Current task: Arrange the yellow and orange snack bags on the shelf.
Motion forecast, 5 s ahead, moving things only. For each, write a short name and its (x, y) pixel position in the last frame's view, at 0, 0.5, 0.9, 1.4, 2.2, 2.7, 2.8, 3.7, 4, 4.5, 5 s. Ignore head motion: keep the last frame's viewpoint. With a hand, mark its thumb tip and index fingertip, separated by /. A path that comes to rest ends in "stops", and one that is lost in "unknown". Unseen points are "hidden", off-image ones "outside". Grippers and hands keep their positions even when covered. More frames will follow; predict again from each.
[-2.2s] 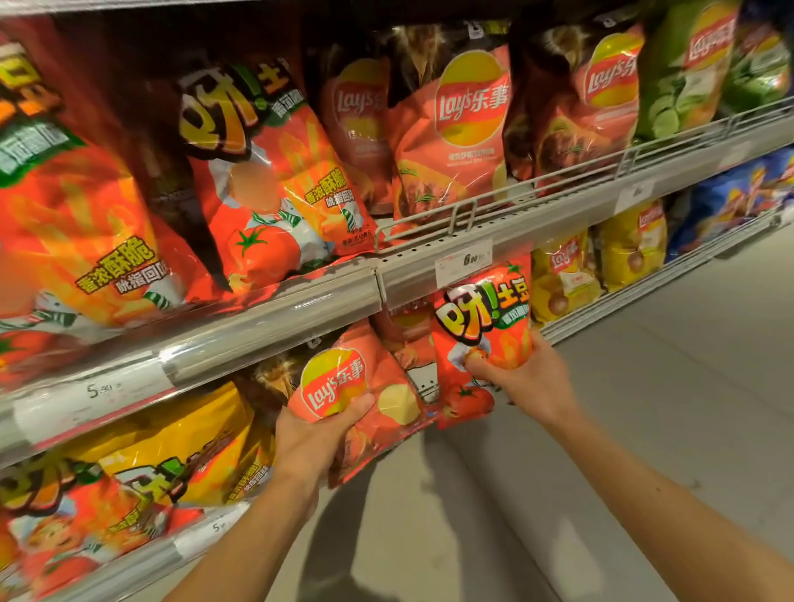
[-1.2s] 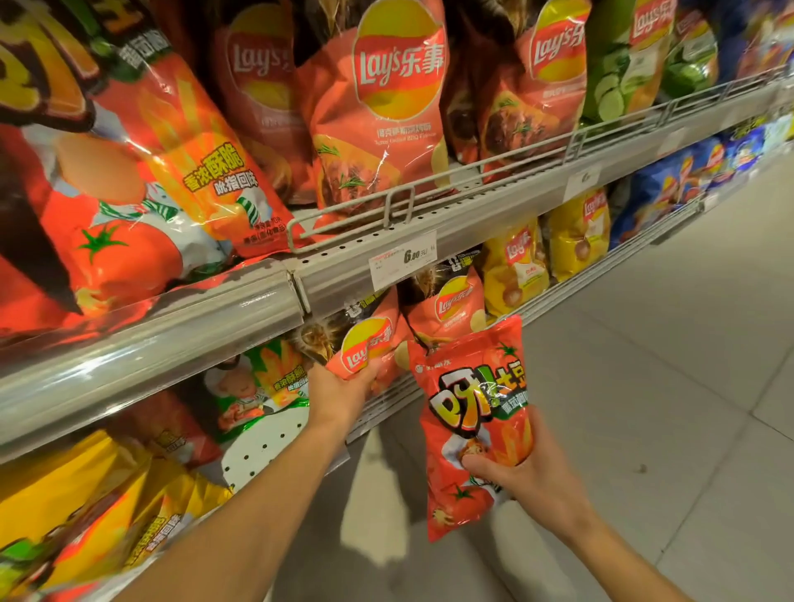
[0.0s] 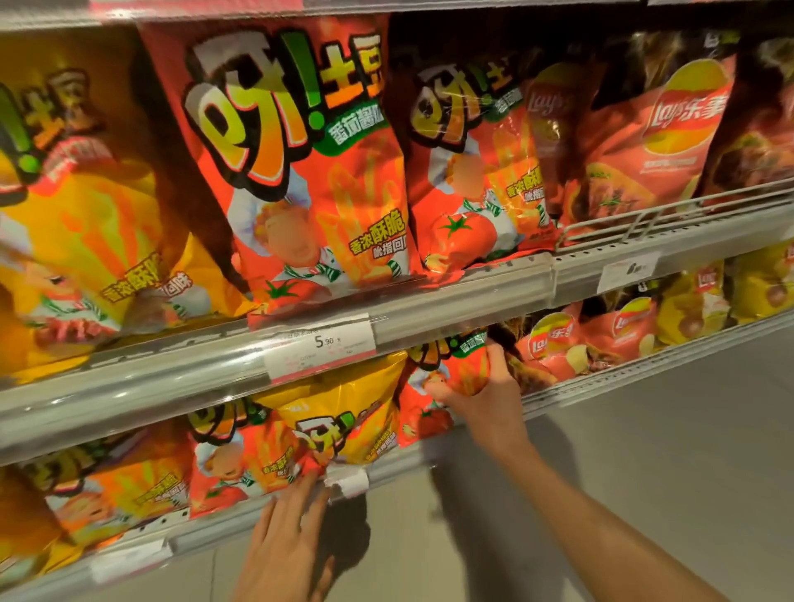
red tomato potato stick bag: (242, 454) (242, 454) (242, 454) (242, 454) (241, 448) (240, 448) (233, 449) (287, 443) (327, 411) (344, 407) (343, 411)
yellow potato stick bag: (337, 412) (337, 412) (337, 412) (337, 412) (340, 417) (342, 418) (340, 415) (434, 444) (487, 464) (431, 500) (301, 534)
left hand: outside/(324, 534) (353, 543)/(331, 464) (344, 553)/(331, 476) (284, 512)/(296, 496) (265, 452)/(228, 439) (262, 448)/(235, 432) (255, 444)/(219, 437) (298, 459)/(282, 425) (339, 422)/(325, 407) (357, 442)/(349, 412) (260, 539)/(248, 486)
right hand: (424, 390)/(458, 350) (426, 398)/(459, 353) (428, 405)/(461, 357) (481, 424)/(504, 403) (304, 470)/(358, 395) (313, 476)/(357, 405) (310, 473)/(358, 395) (411, 496)/(439, 441) (459, 515)/(490, 455) (405, 558)/(451, 469) outside/(345, 493)

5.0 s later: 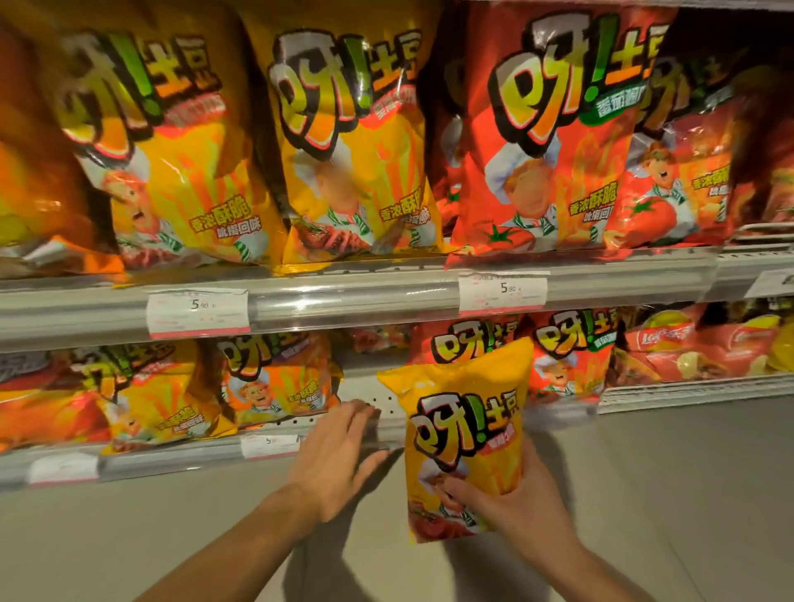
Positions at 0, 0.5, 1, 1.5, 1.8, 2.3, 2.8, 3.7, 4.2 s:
yellow potato stick bag: (463, 441) (363, 370) (360, 370) (357, 370) (334, 374) (327, 374) stops
yellow potato stick bag: (149, 392) (149, 392) (149, 392) (149, 392) (149, 392) (149, 392) (149, 392) (143, 395) (119, 403)
left hand: (388, 449)/(373, 407) (297, 471)/(282, 416) (290, 468)/(284, 423) (278, 484)/(279, 417) (266, 480)/(272, 421) (231, 450)/(245, 418) (107, 412)/(73, 398) (163, 414)/(129, 387) (146, 409)/(116, 381)
right hand: (442, 496)/(480, 424) (337, 384)/(380, 368) (340, 385)/(383, 339) (343, 391)/(374, 369) (324, 385)/(363, 363) (351, 430)/(382, 435) (245, 395)/(305, 361) (230, 398)/(292, 369) (231, 399)/(289, 383)

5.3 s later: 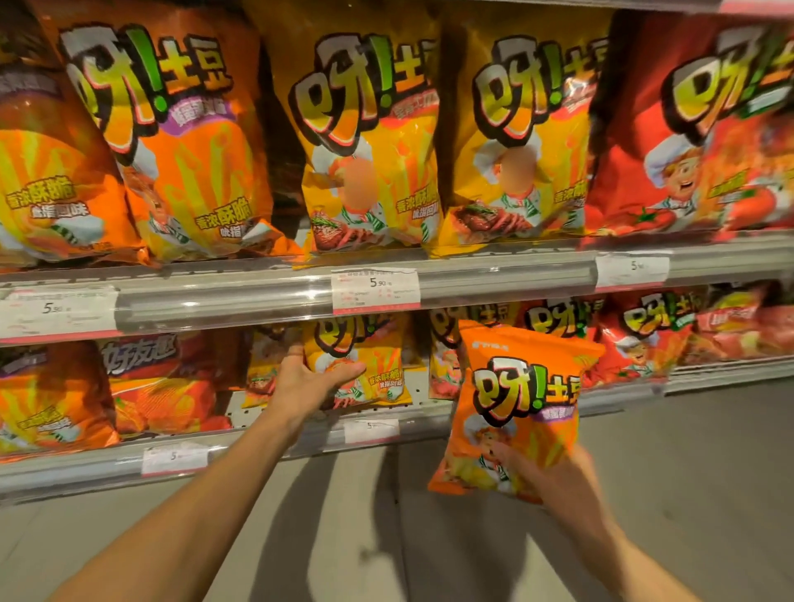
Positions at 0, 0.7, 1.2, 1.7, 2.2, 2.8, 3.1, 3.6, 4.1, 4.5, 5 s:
yellow potato stick bag: (357, 361) (391, 362) stops
orange potato stick bag: (519, 413) (501, 435) (383, 442) (280, 379) (266, 373) stops
orange potato stick bag: (52, 397) (52, 397) (52, 397) (52, 397) (52, 397) (52, 397) (52, 397) (52, 397) (38, 400) (41, 404) (34, 404)
left hand: (365, 370)/(335, 350) (399, 377)/(362, 347) (291, 400)/(295, 395) (229, 479)/(222, 417) (238, 470)/(230, 429) (239, 480)/(232, 441) (182, 464)/(192, 436) (15, 423)/outside (27, 415)/outside (33, 415)/(20, 408) (36, 412)/(26, 392)
right hand: (490, 449)/(505, 420) (478, 487)/(499, 441) (369, 503)/(396, 436) (255, 393)/(300, 366) (243, 392)/(296, 365) (255, 391)/(318, 370) (280, 411)/(322, 382) (177, 419)/(176, 410) (124, 420)/(203, 374) (107, 409)/(182, 371) (116, 407)/(216, 363)

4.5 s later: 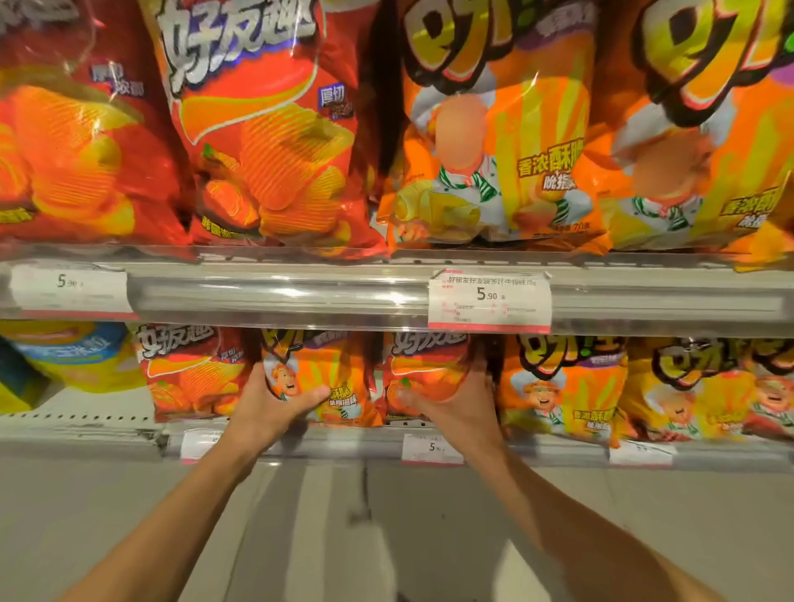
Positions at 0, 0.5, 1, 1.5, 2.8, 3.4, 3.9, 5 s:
orange potato stick bag: (318, 376) (319, 376) (299, 382) (298, 388) (442, 371) stops
red and white ridged chip bag: (429, 371) (426, 373) (418, 375) (454, 426) (555, 482) (395, 435) (323, 364) (311, 368)
left hand: (329, 389)/(297, 376) (337, 387)/(302, 361) (319, 391)/(286, 360) (303, 403)/(265, 372) (451, 391)/(432, 371) (286, 488)/(289, 417) (274, 494)/(264, 419) (284, 486)/(274, 428)
right hand: (394, 393)/(435, 358) (398, 392)/(468, 354) (400, 388)/(442, 381) (428, 475)/(481, 419) (516, 553)/(564, 477) (358, 497)/(418, 432) (294, 380)/(352, 358) (268, 394)/(354, 361)

